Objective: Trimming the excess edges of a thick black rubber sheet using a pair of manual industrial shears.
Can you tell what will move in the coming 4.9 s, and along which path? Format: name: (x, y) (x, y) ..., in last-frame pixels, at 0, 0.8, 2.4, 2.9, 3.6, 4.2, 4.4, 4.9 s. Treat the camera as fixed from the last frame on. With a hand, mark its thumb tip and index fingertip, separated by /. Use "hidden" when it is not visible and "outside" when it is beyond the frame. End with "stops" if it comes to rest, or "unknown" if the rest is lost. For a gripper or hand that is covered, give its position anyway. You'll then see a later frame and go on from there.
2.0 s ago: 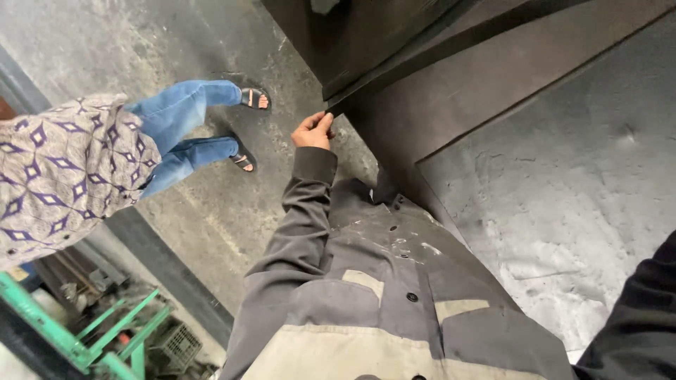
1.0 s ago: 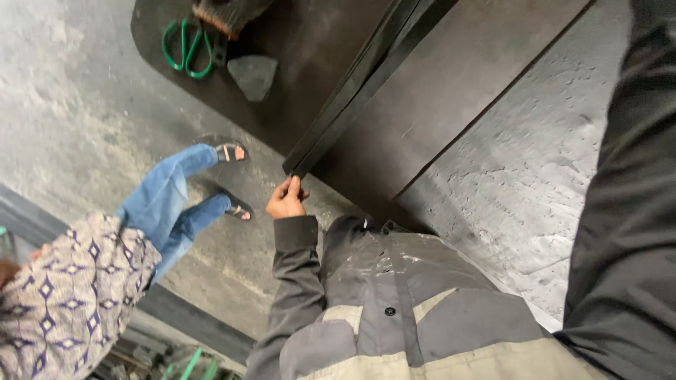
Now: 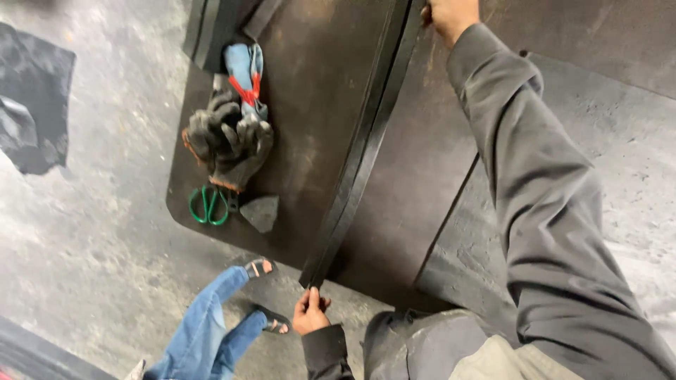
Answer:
long black rubber strip: (378, 129) (366, 157) (428, 208) (428, 208) hidden hidden hidden hidden
left hand: (312, 291)/(311, 291) (318, 281)/(318, 280) (572, 365)/(579, 363) (649, 378)/(637, 371) (643, 360)/(630, 353) (637, 337)/(646, 351) (641, 333)/(647, 346) (626, 350)/(614, 351)
right hand: outside/(428, 1) (445, 121)/(461, 95) unknown

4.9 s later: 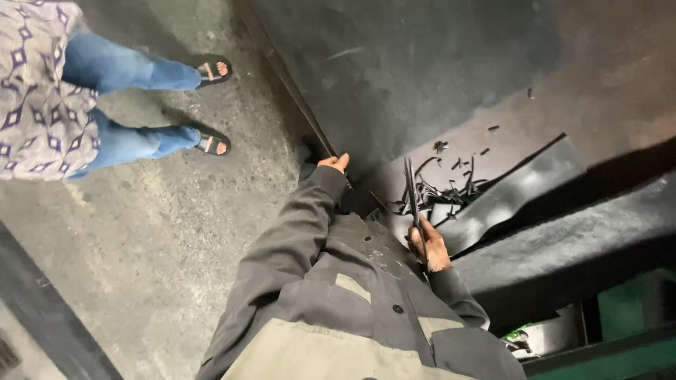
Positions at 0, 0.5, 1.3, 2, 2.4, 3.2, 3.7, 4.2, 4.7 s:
large black metal shears: (414, 209) (397, 214) (384, 190) (374, 180) (375, 181) (369, 177) (367, 181) (354, 165) (346, 152)
left hand: (348, 153)/(343, 166) (357, 164)/(353, 175) (359, 179)/(363, 183) (358, 178)/(361, 182) (359, 178)/(362, 182) (359, 179)/(362, 184) (360, 180)/(361, 184) (353, 169)/(357, 173) (354, 170)/(356, 174)
right hand: (411, 230)/(411, 222) (407, 237)/(404, 218) (392, 221)/(386, 208) (383, 215)/(379, 201) (385, 216)/(380, 203) (381, 214)/(379, 202) (379, 219)/(379, 206) (375, 206)/(374, 184) (367, 198)/(366, 174)

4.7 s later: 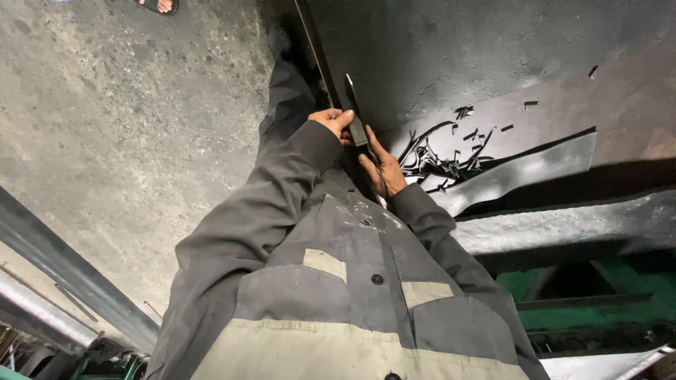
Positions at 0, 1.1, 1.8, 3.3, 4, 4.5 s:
large black metal shears: (362, 129) (356, 96) (354, 93) (332, 29) (326, 30) (325, 1)
long black rubber strip: (357, 130) (357, 123) (350, 107) (344, 82) (320, 54) (313, 68)
left hand: (351, 112)/(352, 115) (344, 91)/(347, 97) (331, 56)/(335, 63) (327, 33)/(327, 42) outside outside
right hand: (361, 159)/(367, 126) (354, 134)/(360, 97) (351, 132)/(359, 93) (327, 70)/(338, 26) (325, 62)/(332, 21) (323, 32)/outside

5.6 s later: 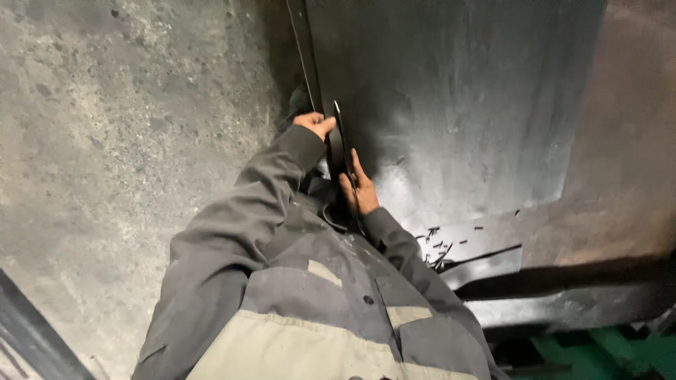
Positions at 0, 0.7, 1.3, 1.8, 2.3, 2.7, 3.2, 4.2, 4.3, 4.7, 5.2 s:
large black metal shears: (348, 158) (344, 129) (340, 133) (340, 95) (333, 96) (335, 78) (330, 58) (326, 13) (324, 14) (323, 21) outside
long black rubber strip: (336, 169) (335, 148) (331, 145) (328, 132) (325, 114) (326, 118) (324, 103) (319, 86) (317, 84) (317, 78) (312, 62)
left hand: (334, 116)/(332, 121) (330, 88)/(328, 93) (326, 89)/(324, 93) (328, 64)/(326, 68) (321, 48)/(321, 56) (324, 53)/(323, 59) (318, 15)/(314, 25) outside/(310, 18) outside outside outside
right hand: (343, 176)/(354, 150) (337, 149)/(347, 124) (336, 151)/(350, 124) (339, 119)/(346, 95) (326, 113)/(339, 88) (333, 98)/(344, 72) (325, 79)/(337, 55) (323, 32)/(330, 13) (320, 35)/(329, 15) (313, 39)/(328, 17) outside

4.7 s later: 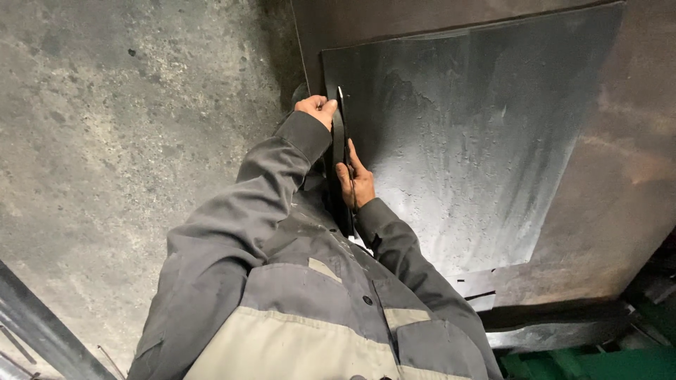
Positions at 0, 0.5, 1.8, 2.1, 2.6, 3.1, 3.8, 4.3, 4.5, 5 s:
large black metal shears: (346, 146) (345, 115) (351, 139) (384, 240) (417, 356) (406, 372) (403, 375) (396, 355) (400, 329) (403, 322)
long black rubber strip: (338, 185) (336, 180) (336, 151) (394, 239) (458, 370) (443, 368) (425, 358) (424, 349) (437, 349) (410, 351)
left hand: (334, 101)/(328, 99) (335, 104)/(334, 109) (340, 94)/(342, 99) (428, 213)/(432, 207) (454, 371)/(457, 362) (440, 371)/(441, 365) (424, 365)/(425, 355) (424, 352)/(422, 344) (455, 349)/(456, 345) outside
right hand: (338, 164)/(350, 140) (345, 138)/(355, 110) (341, 165)/(360, 132) (371, 247)/(384, 221) (406, 364)/(405, 345) (392, 377)/(411, 363) outside/(405, 365) (384, 360)/(394, 347) (387, 329)/(396, 331) (385, 340)/(390, 315)

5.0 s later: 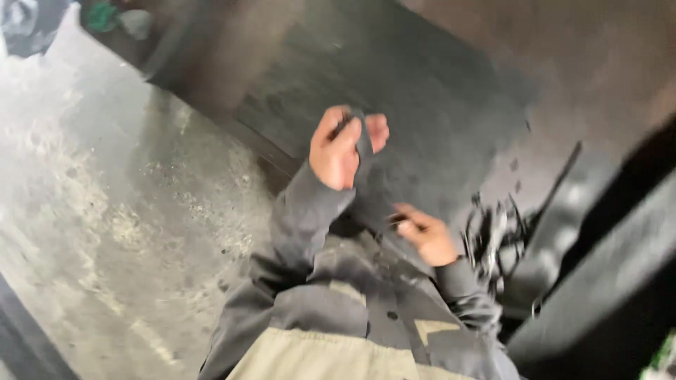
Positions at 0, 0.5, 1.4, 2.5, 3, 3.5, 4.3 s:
long black rubber strip: (368, 179) (166, 176) (144, 69) outside outside outside outside
left hand: (355, 123)/(359, 115) outside (47, 146)/(46, 144) (158, 63)/(164, 66) (164, 81)/(165, 83) (170, 87)/(171, 92) (170, 99)/(173, 104)
right hand: (402, 225)/(396, 208) (259, 158)/(254, 139) outside outside unknown

